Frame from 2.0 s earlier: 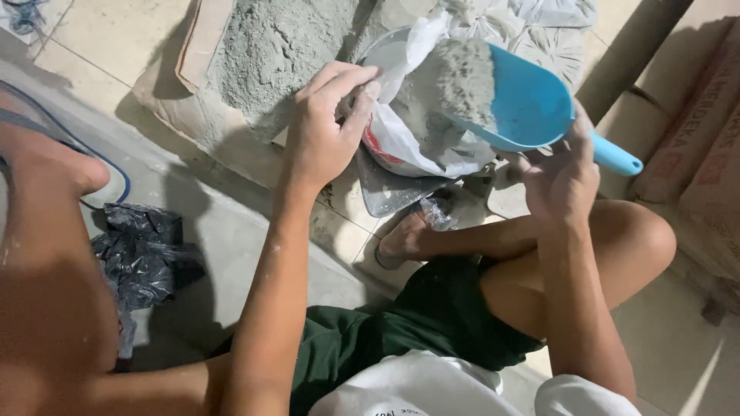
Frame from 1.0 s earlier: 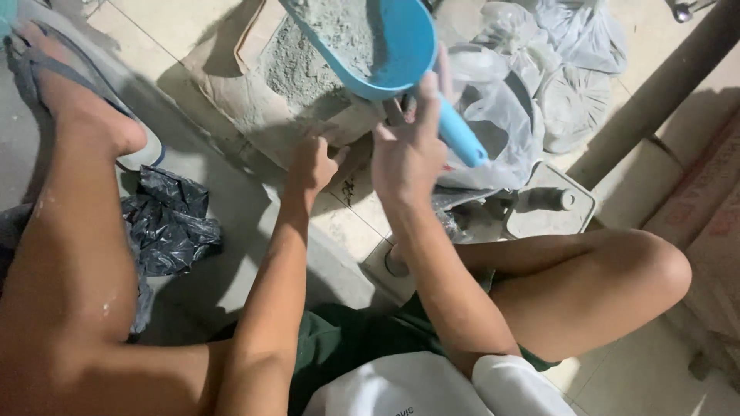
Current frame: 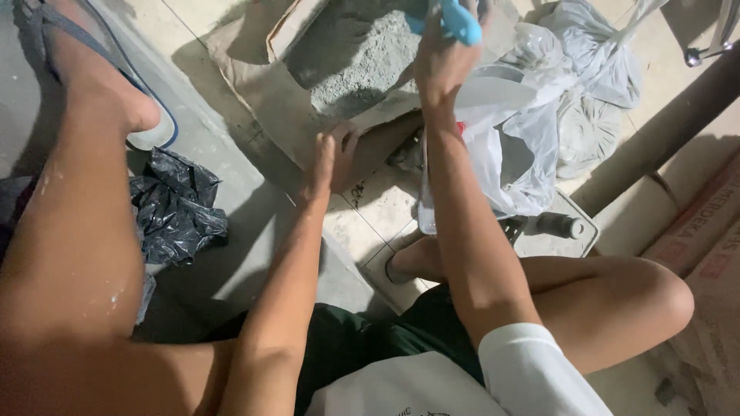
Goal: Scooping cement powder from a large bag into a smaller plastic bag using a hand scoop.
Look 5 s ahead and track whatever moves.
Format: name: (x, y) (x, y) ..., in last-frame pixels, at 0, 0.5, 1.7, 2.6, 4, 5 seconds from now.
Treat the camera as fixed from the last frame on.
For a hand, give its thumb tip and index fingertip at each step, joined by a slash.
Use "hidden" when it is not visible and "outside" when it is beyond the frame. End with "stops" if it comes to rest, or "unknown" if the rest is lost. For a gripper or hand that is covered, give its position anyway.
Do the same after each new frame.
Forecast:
blue plastic hand scoop: (439, 21) (399, 36) (364, 66) (686, 131) (605, 188) (567, 163)
left hand: (357, 133)/(353, 128) (358, 149)/(350, 121) (354, 148)/(357, 141) (353, 141)/(354, 132) (500, 98)/(497, 108) (522, 110)/(537, 103)
right hand: (436, 8)/outside (399, 38)/(416, 7) (394, 80)/(397, 69) outside (677, 214)/(667, 188) (555, 197)/(565, 175)

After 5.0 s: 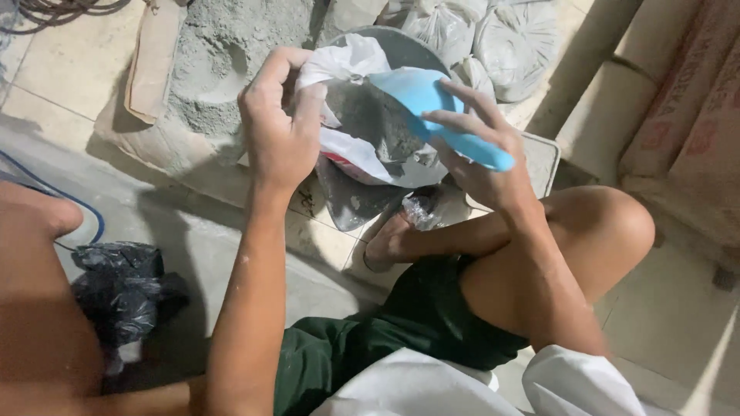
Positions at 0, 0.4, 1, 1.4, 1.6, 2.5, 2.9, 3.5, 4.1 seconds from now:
blue plastic hand scoop: (425, 106) (391, 121) (557, 42) (194, 61) (225, 43) (233, 82) (225, 47) outside (520, 71)
white plastic bag with red logo: (370, 116) (364, 120) (370, 129) (370, 129) (370, 129) (370, 129) (370, 129) (370, 129) (385, 147)
left hand: (317, 86)/(324, 73) (323, 76)/(326, 76) (239, 149)/(208, 108) (258, 174)/(261, 156) (260, 167)/(261, 158) (254, 163)/(252, 155) (262, 166)/(251, 153) (257, 162)/(255, 154) (351, 134)/(322, 68)
right hand: (435, 144)/(425, 120) (409, 138)/(405, 114) (649, 145)/(628, 173) (217, 45)/(223, 9) (238, 32)/(239, 19) (258, 61)/(269, 54) (267, 17)/(282, 14) outside (658, 72)/(630, 70)

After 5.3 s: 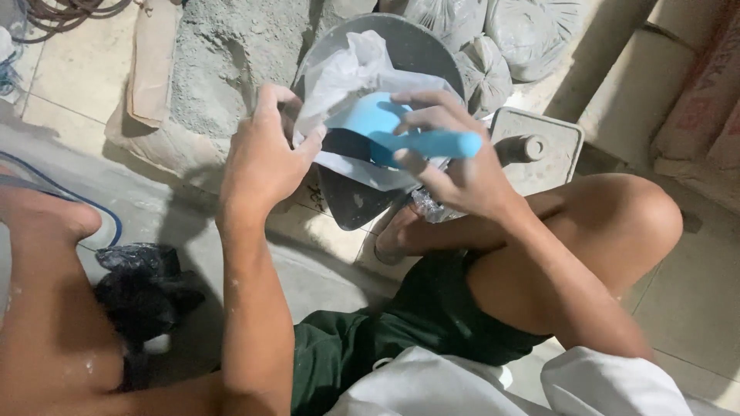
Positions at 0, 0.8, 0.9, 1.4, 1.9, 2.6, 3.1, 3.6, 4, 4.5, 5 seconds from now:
blue plastic hand scoop: (393, 129) (396, 115) (429, 111) (277, 72) (262, 59) (256, 79) (249, 70) (195, 42) outside (537, 41) (452, 94)
white plastic bag with red logo: (358, 110) (340, 111) (336, 121) (262, 156) (262, 156) (262, 156) (262, 156) (262, 156) (262, 156) (373, 111) (358, 92)
left hand: (315, 137)/(292, 106) (301, 138)/(286, 75) (298, 138)/(277, 79) (247, 188)/(251, 194) (277, 158)/(289, 163) (274, 159)/(286, 166) (246, 160)/(260, 168) (123, 112)/(133, 105) (168, 34)/(186, 26) (332, 69)/(320, 63) (316, 45)/(315, 64)
right hand: (399, 156)/(397, 131) (400, 144)/(372, 107) (406, 133)/(401, 93) (354, 84)/(345, 54) (248, 52)/(258, 23) (262, 71)/(271, 47) (264, 57)/(269, 32) (211, 22)/(226, 17) outside (662, 29)/(587, 12) (510, 73)/(490, 45)

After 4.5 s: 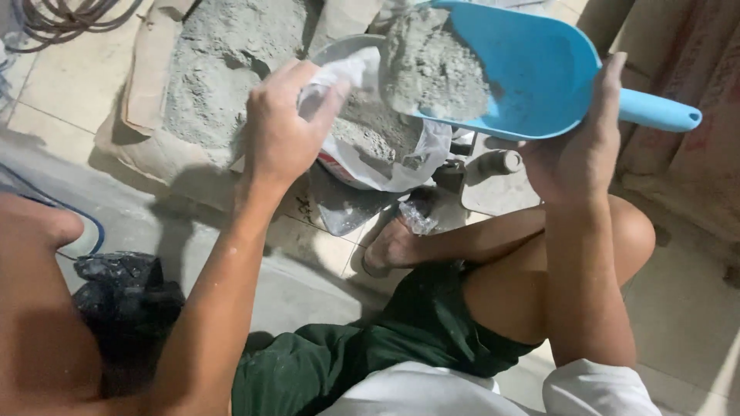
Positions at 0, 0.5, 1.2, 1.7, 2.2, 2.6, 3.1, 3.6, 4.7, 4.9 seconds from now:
blue plastic hand scoop: (520, 75) (445, 117) (421, 109) (391, 139) (279, 101) (185, 68) (230, 82) (222, 89) (265, 3) outside
white plastic bag with red logo: (376, 127) (363, 109) (352, 121) (350, 119) (369, 125) stops
left hand: (339, 88)/(329, 82) (329, 66)/(326, 82) (308, 150)/(292, 108) (311, 140)/(304, 102) (230, 137)/(241, 166) (261, 164)/(276, 175) (266, 158)/(280, 156) (259, 158)/(273, 158) (243, 138)/(249, 151) (258, 111)/(258, 105)
right hand: (621, 71)/(560, 54) (497, 100)/(479, 76) (453, 105)/(450, 66) (395, 152)/(381, 114) unknown

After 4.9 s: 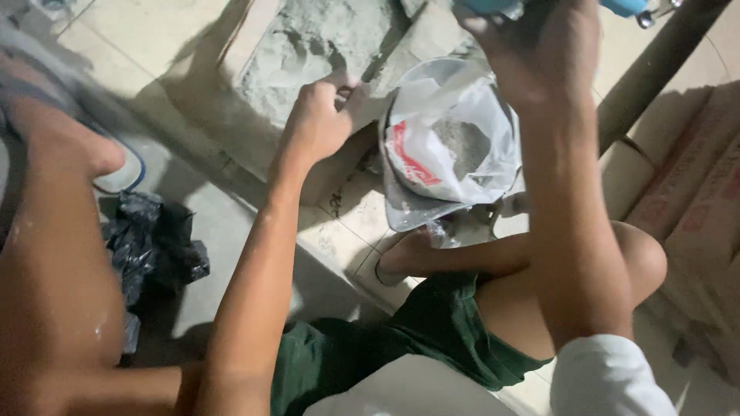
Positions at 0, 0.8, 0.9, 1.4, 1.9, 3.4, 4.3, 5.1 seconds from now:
blue plastic hand scoop: (503, 6) (564, 152) (550, 147) (507, 152) (526, 132) (592, 128) (340, 32) (324, 47)
left hand: (364, 98)/(361, 93) (458, 78)/(470, 65) (467, 75)/(474, 72) (474, 81)/(463, 95) (466, 93)/(463, 95) (385, 94)/(381, 94) (315, 146)/(323, 151) (319, 148)/(326, 154)
right hand: outside (633, 143)/(604, 127) (606, 143)/(590, 125) (521, 162)/(524, 130) (527, 146)/(537, 114) (650, 142)/(652, 97) (342, 24)/(358, 16) (360, 34)/(365, 48)

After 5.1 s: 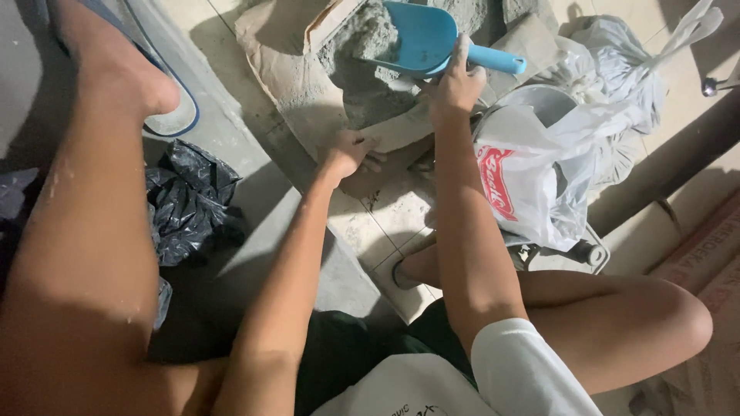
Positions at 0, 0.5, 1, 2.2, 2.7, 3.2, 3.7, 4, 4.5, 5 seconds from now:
blue plastic hand scoop: (419, 38) (460, 13) (692, 75) (609, 209) (602, 212) (641, 207) outside (661, 124) (461, 4) (464, 13)
white plastic bag with red logo: (530, 176) (530, 176) (530, 176) (535, 173) (530, 185) (536, 193) (536, 176) stops
left hand: (376, 141)/(379, 148) (373, 145)/(376, 152) (424, 85)/(422, 80) (618, 146)/(609, 151) (626, 160)/(615, 159) (621, 162)/(616, 163) (484, 119)/(481, 119) (377, 128)/(364, 149) (368, 133)/(377, 137) (372, 127)/(381, 133)
right hand: (466, 39)/(457, 52) (534, 9)/(499, 5) outside (666, 224)/(661, 210) (631, 224)/(638, 214) (648, 227)/(661, 221) outside outside (483, 4)/outside (489, 5)/outside

